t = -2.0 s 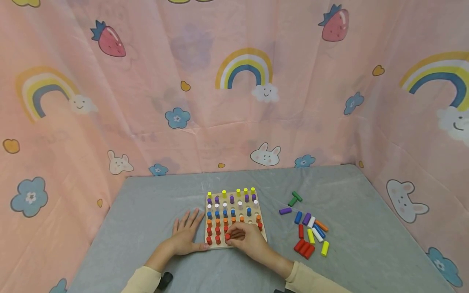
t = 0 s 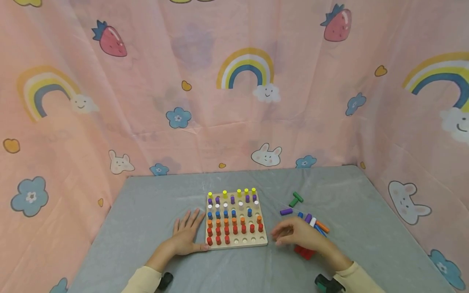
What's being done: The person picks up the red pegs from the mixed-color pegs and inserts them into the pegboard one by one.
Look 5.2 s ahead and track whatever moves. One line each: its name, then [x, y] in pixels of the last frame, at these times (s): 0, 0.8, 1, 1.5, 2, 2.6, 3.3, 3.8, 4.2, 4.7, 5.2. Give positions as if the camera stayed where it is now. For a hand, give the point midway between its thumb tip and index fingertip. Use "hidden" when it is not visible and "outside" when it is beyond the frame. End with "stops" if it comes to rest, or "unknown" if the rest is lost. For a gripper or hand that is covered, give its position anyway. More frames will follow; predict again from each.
red cylindrical peg: [298, 248] [299, 248] [299, 248] [293, 244] [293, 245] [293, 243] [287, 242] [277, 241] [266, 239] [256, 238] [247, 238]
right hand: [280, 237] [300, 244] [302, 244] [297, 243] [297, 244] [297, 242] [292, 240] [281, 239] [272, 238] [260, 237] [253, 239]

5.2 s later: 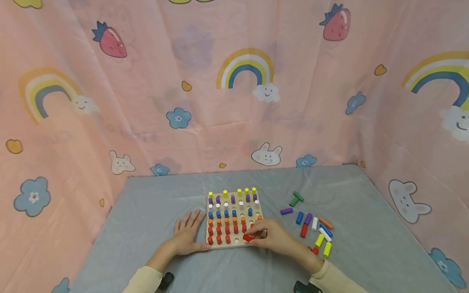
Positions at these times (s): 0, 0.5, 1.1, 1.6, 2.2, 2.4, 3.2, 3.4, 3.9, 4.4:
red cylindrical peg: [248, 238] [240, 236] [237, 234] [236, 236] stops
right hand: [253, 239] [245, 236] [242, 233] [241, 235] [241, 236] [241, 236] [242, 235] [243, 234] [254, 235] [282, 238]

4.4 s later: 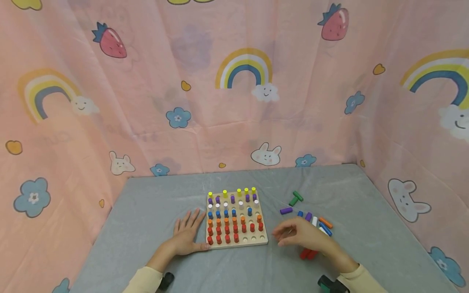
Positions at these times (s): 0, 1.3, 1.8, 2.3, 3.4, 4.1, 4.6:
red cylindrical peg: [304, 254] [304, 253] [299, 252] [296, 249] [288, 242] [267, 237] [259, 236]
right hand: [282, 237] [305, 248] [301, 246] [299, 246] [291, 241] [271, 236] [262, 236]

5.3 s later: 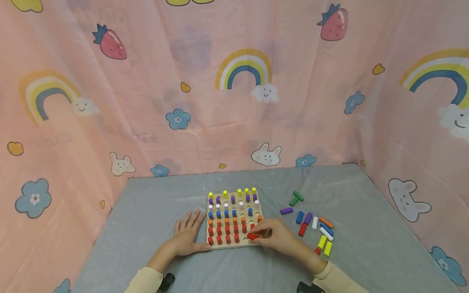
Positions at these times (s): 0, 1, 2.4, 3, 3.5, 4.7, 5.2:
right hand: [257, 236] [251, 236] [250, 234] [250, 234] [256, 227] [291, 222] [301, 224]

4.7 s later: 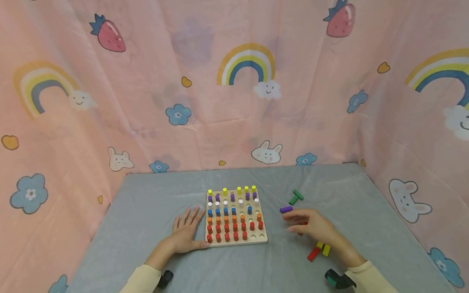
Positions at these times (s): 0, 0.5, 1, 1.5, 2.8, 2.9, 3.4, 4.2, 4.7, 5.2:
red cylindrical peg: [300, 233] [300, 233] [305, 231] [303, 230] [299, 229] [299, 229] [289, 233] [270, 232] [263, 231] [259, 230]
right hand: [291, 221] [300, 223] [307, 227] [305, 229] [300, 229] [300, 230] [290, 233] [272, 232] [266, 232] [263, 230]

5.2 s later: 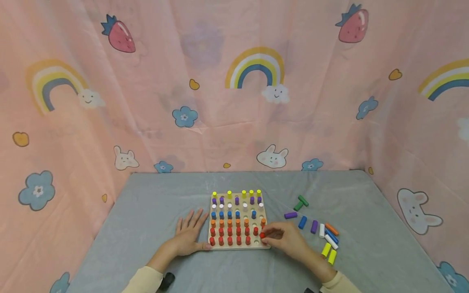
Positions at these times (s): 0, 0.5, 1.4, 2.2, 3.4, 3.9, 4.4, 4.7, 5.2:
red cylindrical peg: [318, 264] [318, 264] [318, 264] [318, 264] [316, 262] [313, 261] [296, 257] [285, 250] [274, 243]
right hand: [267, 236] [263, 238] [262, 238] [281, 232] [318, 262] [313, 260] [298, 255] [287, 249] [277, 242]

